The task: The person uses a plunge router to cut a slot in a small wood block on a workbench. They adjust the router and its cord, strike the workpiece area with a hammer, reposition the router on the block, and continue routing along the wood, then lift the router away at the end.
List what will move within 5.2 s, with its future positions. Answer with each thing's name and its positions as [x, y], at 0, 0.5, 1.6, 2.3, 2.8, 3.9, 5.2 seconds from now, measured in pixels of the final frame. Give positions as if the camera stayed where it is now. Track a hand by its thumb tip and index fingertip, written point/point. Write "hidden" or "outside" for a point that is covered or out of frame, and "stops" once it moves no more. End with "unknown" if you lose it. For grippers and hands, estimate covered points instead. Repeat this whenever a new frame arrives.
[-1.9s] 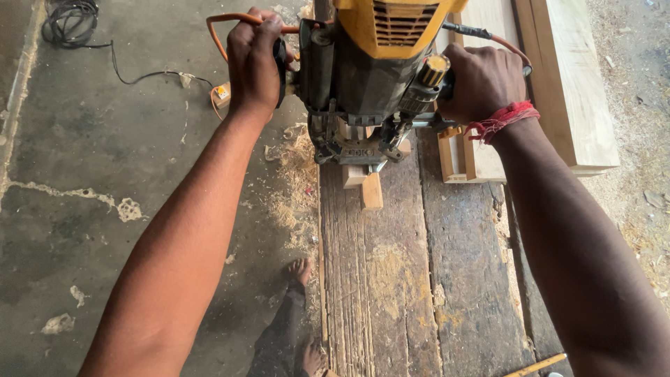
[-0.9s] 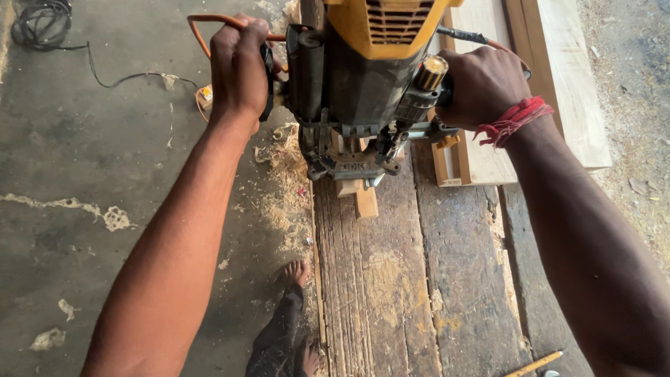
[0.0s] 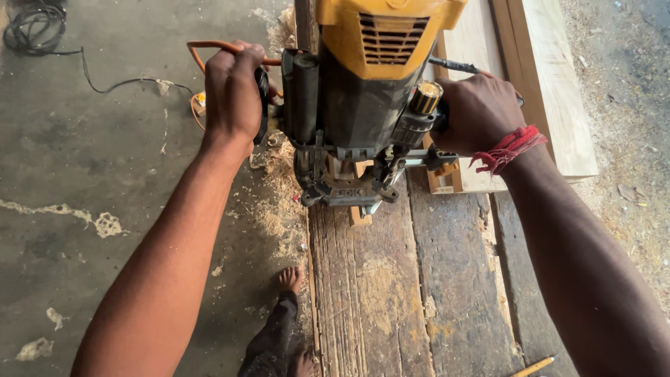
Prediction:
yellow and black plunge router: [362, 105] [363, 107] [361, 117] [358, 125] [363, 129] [354, 109] [357, 106]
left hand: [252, 47]/[262, 66] [254, 46]/[264, 68] [251, 55]/[262, 73] [250, 64]/[260, 79] [251, 65]/[261, 78] [237, 51]/[253, 65] [244, 53]/[261, 68]
right hand: [443, 123]/[445, 108] [444, 125]/[447, 108] [434, 127]/[443, 108] [439, 134]/[445, 108] [426, 138]/[434, 83] [433, 121]/[445, 95] [435, 118]/[447, 95]

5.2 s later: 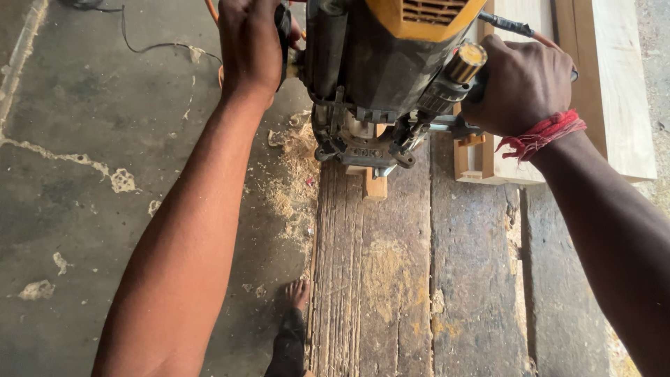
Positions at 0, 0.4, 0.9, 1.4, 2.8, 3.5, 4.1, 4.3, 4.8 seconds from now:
right hand: [469, 95]/[487, 69] [472, 91]/[490, 71] [465, 83]/[484, 58] [466, 77]/[480, 54] [460, 83]/[483, 59] [452, 82]/[481, 44] [458, 84]/[482, 44] [446, 84]/[484, 38] [457, 86]/[482, 56]

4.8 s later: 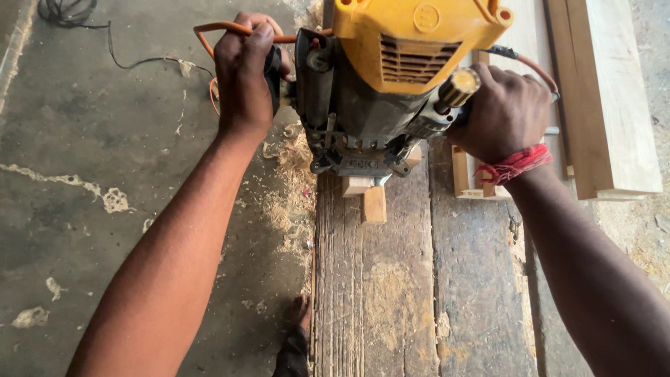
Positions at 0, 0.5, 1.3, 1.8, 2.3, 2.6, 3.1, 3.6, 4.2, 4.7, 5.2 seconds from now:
yellow and black plunge router: [377, 106] [375, 104] [381, 85] [382, 90] [382, 82] [382, 83] [379, 88] [378, 92] stops
left hand: [261, 27]/[277, 40] [259, 27]/[277, 38] [261, 14]/[282, 39] [262, 6]/[276, 30] outside/[276, 17] outside/[275, 18] outside/[267, 25] [256, 1]/[266, 30] [252, 3]/[268, 25] outside/[263, 26] [250, 2]/[264, 33]
right hand: [450, 111]/[474, 82] [450, 111]/[472, 82] [455, 92]/[468, 70] [445, 97]/[476, 83] [460, 95]/[477, 70] [460, 97]/[479, 73] [459, 102]/[480, 72] [457, 105]/[480, 76] [455, 106]/[478, 76] stops

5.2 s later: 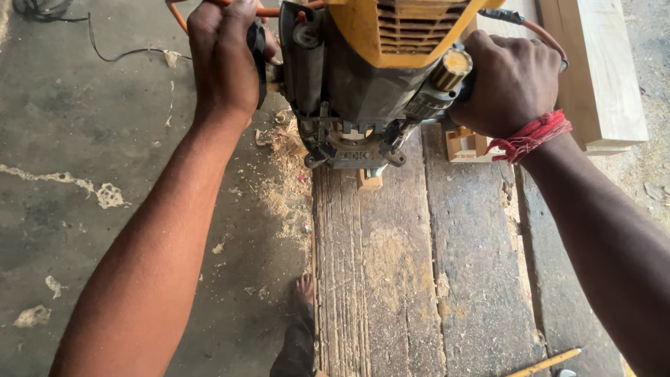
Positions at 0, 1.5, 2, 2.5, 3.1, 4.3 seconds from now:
yellow and black plunge router: [373, 85] [362, 93] [361, 94] [355, 92] [356, 88] [357, 63]
left hand: outside/[258, 24] [238, 25]/[249, 37] [236, 28]/[247, 46] [232, 18]/[248, 30] [232, 16]/[250, 36] outside
right hand: [446, 94]/[467, 58] [430, 88]/[457, 72] [420, 89]/[458, 70] [445, 77]/[454, 72] [449, 80]/[467, 68] [450, 66]/[462, 39]

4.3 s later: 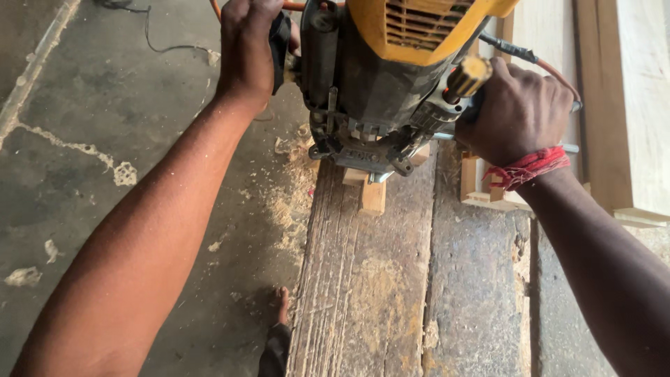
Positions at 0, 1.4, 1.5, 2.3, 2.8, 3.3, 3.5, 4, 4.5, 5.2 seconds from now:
yellow and black plunge router: [382, 86] [388, 55] [389, 53] outside outside outside outside [422, 14] [418, 34] [406, 61]
left hand: outside/[294, 6] outside outside outside outside outside outside outside outside outside
right hand: [478, 105]/[495, 81] [482, 85]/[494, 75] [482, 82]/[494, 76] [495, 54]/[499, 41] [502, 39]/[504, 31] [499, 45]/[500, 41] [500, 49]/[502, 33] [498, 59]/[507, 63] [498, 81]/[505, 76] [478, 107]/[497, 76]

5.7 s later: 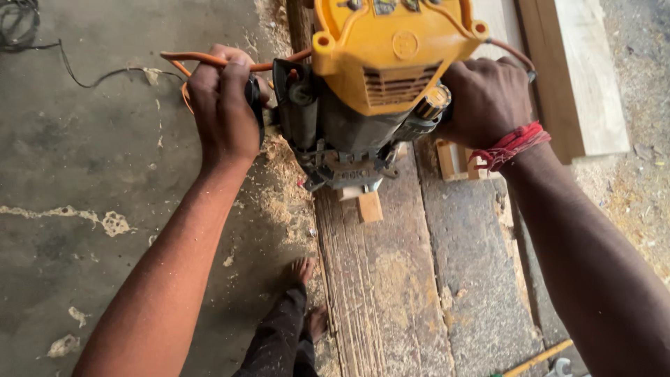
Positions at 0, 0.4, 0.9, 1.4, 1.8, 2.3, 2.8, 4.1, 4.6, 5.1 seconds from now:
yellow and black plunge router: [362, 116] [364, 121] [361, 111] [362, 124] [363, 128] [367, 135] [364, 131] [363, 124] [356, 36] [351, 36]
left hand: [236, 55]/[250, 73] [235, 64]/[251, 77] [233, 58]/[247, 74] [234, 74]/[248, 89] [231, 89]/[248, 103] [239, 90]/[259, 104] [235, 84]/[245, 94] [243, 81]/[259, 91] [234, 6]/[241, 38] [249, 1]/[259, 21]
right hand: [421, 114]/[438, 77] [417, 109]/[437, 77] [419, 111]/[438, 49] [432, 117]/[445, 89] [430, 125]/[454, 97] [435, 130]/[451, 98] [426, 128]/[442, 80] [433, 124]/[438, 83] [446, 74]/[443, 60] [445, 70]/[438, 55]

